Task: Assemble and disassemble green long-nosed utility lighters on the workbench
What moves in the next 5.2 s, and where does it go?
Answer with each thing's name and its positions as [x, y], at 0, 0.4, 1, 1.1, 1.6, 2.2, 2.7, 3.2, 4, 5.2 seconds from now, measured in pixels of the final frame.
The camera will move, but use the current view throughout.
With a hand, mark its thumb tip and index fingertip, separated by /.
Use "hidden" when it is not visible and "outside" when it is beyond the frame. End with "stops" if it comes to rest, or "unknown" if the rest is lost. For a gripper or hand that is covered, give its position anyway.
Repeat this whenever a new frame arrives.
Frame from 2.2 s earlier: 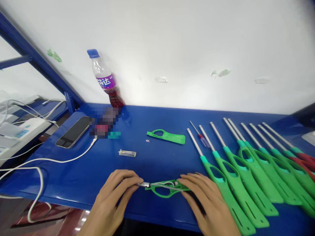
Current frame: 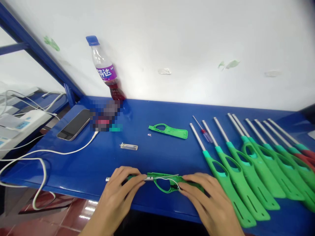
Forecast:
metal nozzle tube with teal collar: [130, 178] [130, 176] [130, 175] [130, 175] [145, 177] [131, 174] stops
teal plastic trigger: [116, 128] [116, 128] [116, 128] [116, 128] [116, 128] [116, 128] [119, 135] [167, 183] [169, 181] [169, 181]
left hand: [139, 180]/[148, 176] [139, 177]/[148, 176] [141, 176]/[147, 180] [140, 178]/[146, 179] [139, 170]/[146, 165] [120, 129]/[122, 125] [117, 137]/[122, 124] [153, 185]/[162, 181] [152, 179]/[163, 179] [149, 178]/[162, 177]

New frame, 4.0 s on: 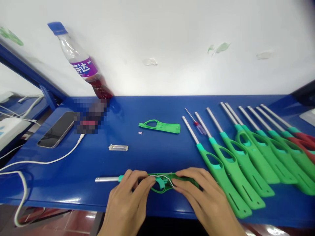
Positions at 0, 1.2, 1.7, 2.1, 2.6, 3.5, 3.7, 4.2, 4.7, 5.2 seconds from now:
right hand: [181, 186]/[174, 183] [183, 186]/[173, 182] [183, 187]/[173, 184] [182, 189]/[174, 185] [181, 187]/[174, 185] [184, 188]/[176, 187] [186, 188]/[177, 189] [187, 189]/[176, 189] [180, 190]/[175, 187] [183, 188]/[174, 187]

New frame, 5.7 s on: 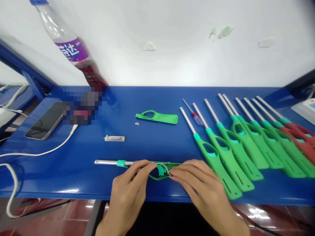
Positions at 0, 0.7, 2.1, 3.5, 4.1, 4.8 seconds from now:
left hand: [146, 169]/[156, 164] [155, 175]/[158, 167] [153, 173]/[156, 164] [146, 172]/[154, 162] [130, 166]/[140, 161] [132, 165]/[141, 165]

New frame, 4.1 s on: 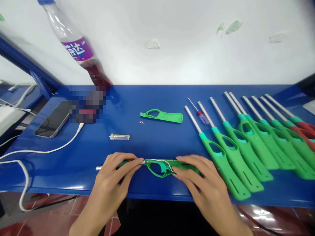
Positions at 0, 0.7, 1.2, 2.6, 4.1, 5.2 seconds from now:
left hand: [136, 165]/[145, 160] [137, 164]/[146, 163] [133, 163]/[149, 161] [146, 163]/[159, 158] [144, 162]/[158, 158] [146, 165]/[160, 160]
right hand: [182, 174]/[175, 171] [182, 173]/[174, 171] [184, 173]/[175, 171] [183, 173]/[170, 163] [184, 173]/[171, 165] [177, 164]/[170, 157]

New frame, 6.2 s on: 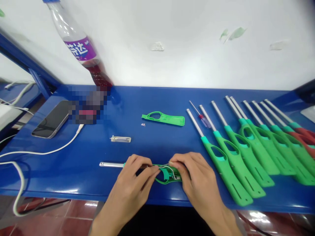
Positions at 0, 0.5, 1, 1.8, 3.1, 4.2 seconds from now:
clear lighter fuel tank: [121, 139] [121, 139] [121, 139] [121, 139] [190, 161] [187, 161]
tiny white valve connector: [143, 125] [143, 125] [143, 125] [143, 125] [142, 122] [136, 124]
left hand: [153, 170]/[159, 171] [155, 168]/[160, 170] [154, 170]/[161, 167] [133, 161]/[141, 156] [142, 123]/[141, 120] [133, 125]/[138, 124]
right hand: [175, 162]/[171, 163] [174, 167]/[168, 165] [175, 164]/[172, 163] [191, 162]/[185, 164] [197, 167]/[195, 161] [198, 164]/[195, 158]

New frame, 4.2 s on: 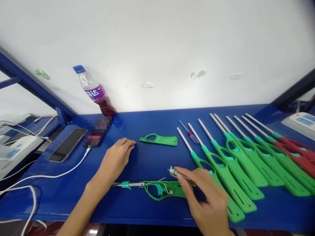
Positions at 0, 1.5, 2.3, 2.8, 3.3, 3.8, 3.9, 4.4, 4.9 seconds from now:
clear lighter fuel tank: [182, 177] [177, 180] [174, 182] [178, 183] [177, 185] [176, 185] [175, 186] [176, 184] [174, 186]
tiny white valve connector: [135, 144] [166, 178] [163, 180] hidden hidden hidden hidden hidden hidden
left hand: [132, 146]/[137, 144] [166, 176]/[162, 184] [158, 176]/[156, 175] [159, 181]/[168, 178] [157, 183]/[168, 179] [155, 184]/[167, 180] [156, 185]/[167, 180] [159, 182]/[165, 181] [157, 182]/[165, 183]
right hand: [182, 177]/[177, 171] [182, 180]/[174, 178] [181, 183]/[172, 180] [183, 185]/[177, 179] [181, 185]/[174, 179] [180, 185]/[171, 179] [180, 186]/[171, 180] stops

